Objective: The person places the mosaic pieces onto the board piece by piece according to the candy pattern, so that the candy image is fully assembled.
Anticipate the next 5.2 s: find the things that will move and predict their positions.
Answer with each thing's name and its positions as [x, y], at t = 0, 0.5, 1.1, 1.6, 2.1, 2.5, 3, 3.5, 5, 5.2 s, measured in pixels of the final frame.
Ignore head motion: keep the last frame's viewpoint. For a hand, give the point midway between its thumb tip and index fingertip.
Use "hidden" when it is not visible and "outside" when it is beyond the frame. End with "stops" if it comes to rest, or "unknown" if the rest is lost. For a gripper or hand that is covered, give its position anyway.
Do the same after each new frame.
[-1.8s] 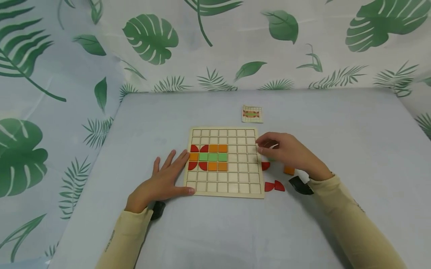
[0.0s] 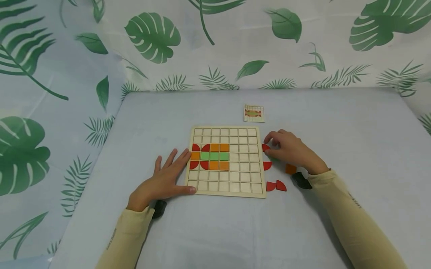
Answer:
red quarter-circle tile: [266, 148] [266, 148] [257, 142] [242, 149] [236, 148] stops
right hand: [272, 149] [272, 148] [264, 141] [251, 148] [244, 148] [243, 147] [243, 148] [253, 148] [291, 158] [290, 156]

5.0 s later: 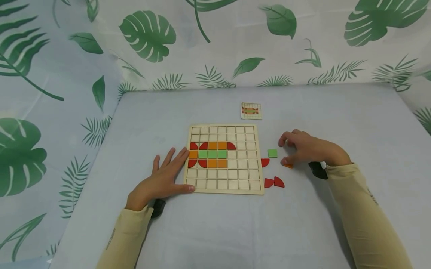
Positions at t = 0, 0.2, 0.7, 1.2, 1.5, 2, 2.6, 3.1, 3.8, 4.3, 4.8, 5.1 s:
green square tile: [273, 153] [273, 153] [273, 153] [271, 152] [269, 149] [253, 142] [237, 146] [233, 153] stops
orange square tile: [288, 164] [286, 160] [285, 155] stops
right hand: [288, 155] [288, 152] [290, 155] [279, 153] [276, 148] [262, 140] [246, 143] [242, 150] [241, 152] [242, 151] [252, 156] [263, 156]

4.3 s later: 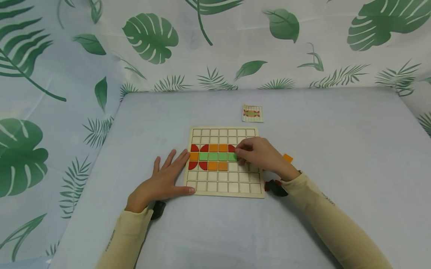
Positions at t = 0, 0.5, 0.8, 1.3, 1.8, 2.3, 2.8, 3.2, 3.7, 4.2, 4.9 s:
red quarter-circle tile: [266, 166] [266, 166] [266, 166] [266, 166] [266, 162] [266, 157] [255, 153] [243, 157] [234, 165] stops
right hand: [243, 154] [253, 159] [264, 159] [272, 166] [273, 164] [272, 156] [262, 153] [251, 155] [243, 162] stops

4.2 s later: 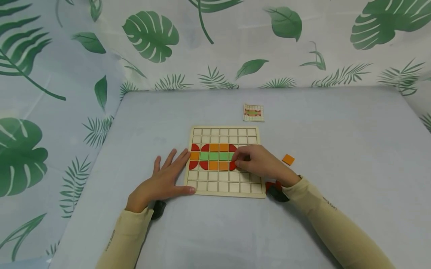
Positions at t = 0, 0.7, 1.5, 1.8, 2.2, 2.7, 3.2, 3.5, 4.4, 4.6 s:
red quarter-circle tile: [279, 184] [279, 184] [279, 184] [279, 184] [279, 184] [279, 184] [281, 185] [277, 176] [267, 151] [259, 148]
right hand: [242, 163] [243, 163] [248, 162] [257, 158] [266, 162] [270, 172] [286, 183] [287, 178] [271, 153] [265, 149]

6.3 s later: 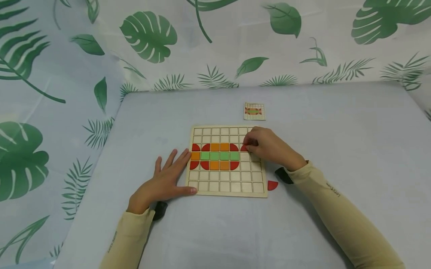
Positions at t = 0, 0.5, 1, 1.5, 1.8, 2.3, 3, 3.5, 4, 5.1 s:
orange square tile: hidden hidden [291, 160] [288, 154] [285, 148] [278, 144] [256, 146] [249, 153] [245, 156] [244, 156]
right hand: [252, 149] [257, 146] [278, 151] [292, 152] [292, 149] [283, 143] [265, 145] [256, 152] [253, 154] [253, 155]

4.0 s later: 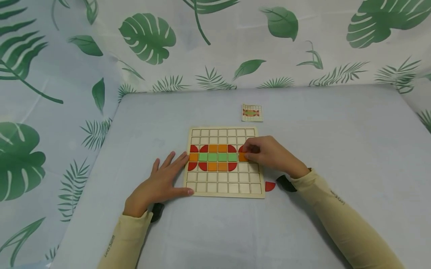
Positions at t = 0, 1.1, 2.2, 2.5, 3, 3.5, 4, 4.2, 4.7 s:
red quarter-circle tile: [270, 186] [270, 186] [270, 186] [270, 186] [269, 186] [268, 167] [267, 164] [267, 161] [262, 154]
right hand: [251, 155] [251, 156] [259, 163] [266, 170] [273, 179] [274, 166] [273, 164] [274, 161] [268, 155]

